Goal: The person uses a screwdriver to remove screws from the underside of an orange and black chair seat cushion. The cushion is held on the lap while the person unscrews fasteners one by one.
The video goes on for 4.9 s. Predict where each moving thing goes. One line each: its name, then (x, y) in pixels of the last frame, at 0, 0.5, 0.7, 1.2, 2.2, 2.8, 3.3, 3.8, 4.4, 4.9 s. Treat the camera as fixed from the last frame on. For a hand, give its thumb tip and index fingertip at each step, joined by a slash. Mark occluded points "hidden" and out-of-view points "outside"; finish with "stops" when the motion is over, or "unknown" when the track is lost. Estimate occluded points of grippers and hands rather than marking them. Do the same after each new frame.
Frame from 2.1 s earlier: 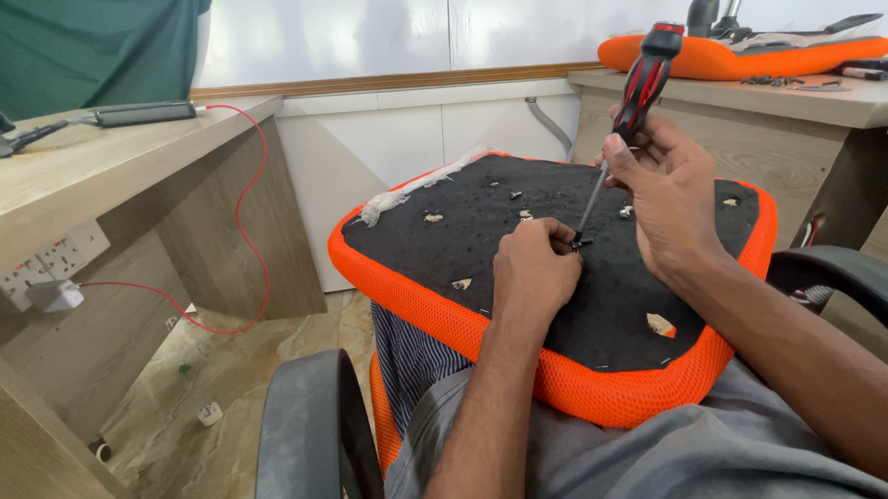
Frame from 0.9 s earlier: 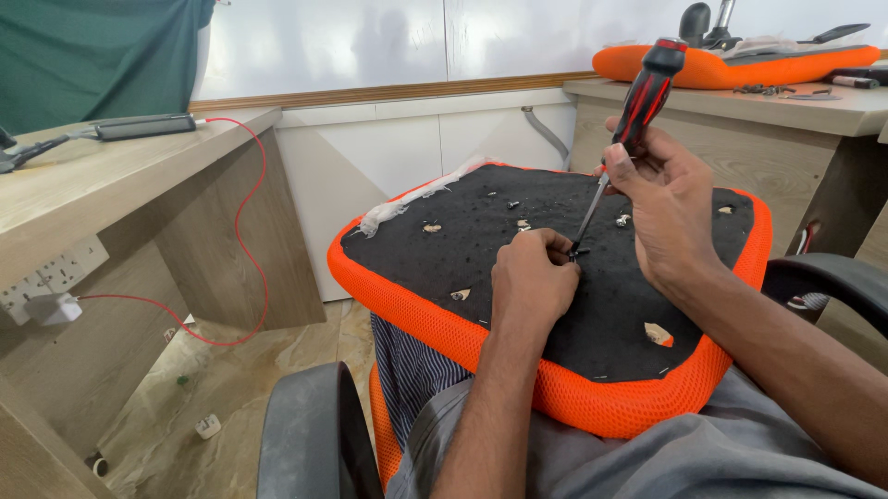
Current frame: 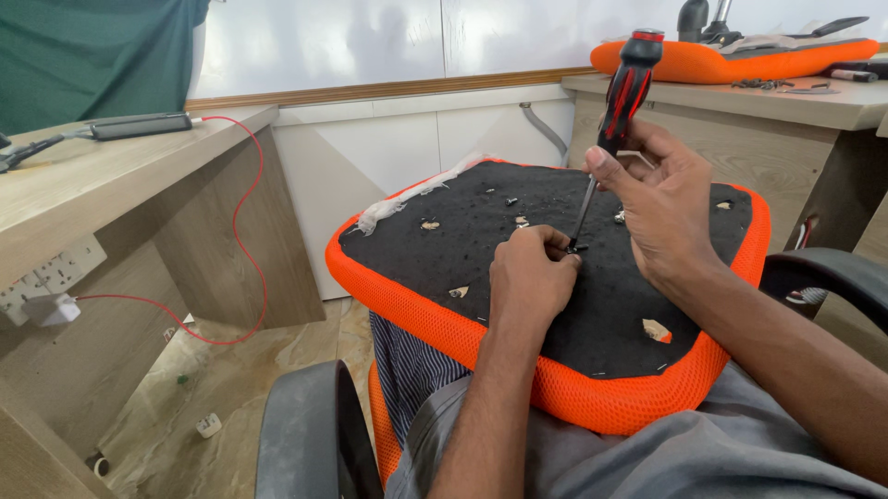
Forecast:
right hand: (592, 156)/(605, 125) (601, 154)/(605, 128) (621, 148)/(605, 128) (627, 145)/(605, 124) (612, 147)/(606, 127) (607, 147)/(599, 129) (624, 149)/(603, 123) (620, 146)/(605, 129) stops

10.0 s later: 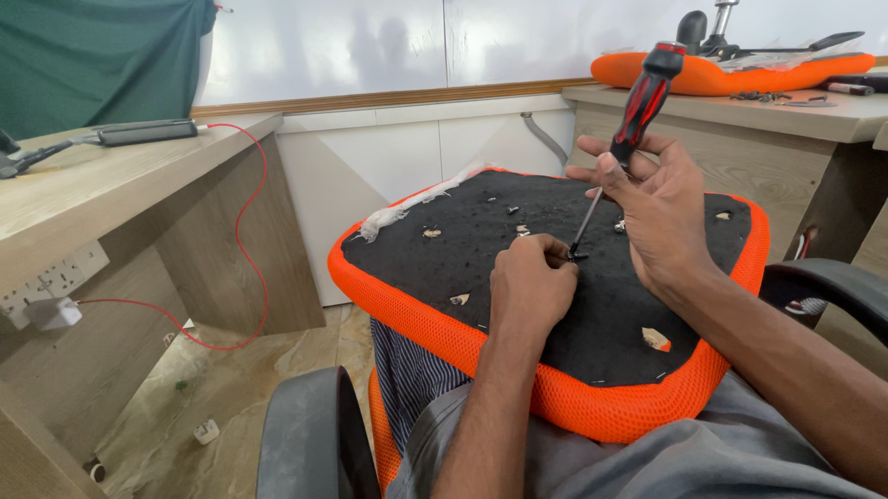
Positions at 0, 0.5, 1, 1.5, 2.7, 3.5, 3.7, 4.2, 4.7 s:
right hand: (602, 156)/(618, 137) (613, 159)/(609, 135) (618, 155)/(608, 136) (621, 155)/(616, 135) (617, 153)/(612, 136) (611, 158)/(602, 135) (606, 154)/(603, 137) (619, 154)/(605, 134) (620, 152)/(608, 132)

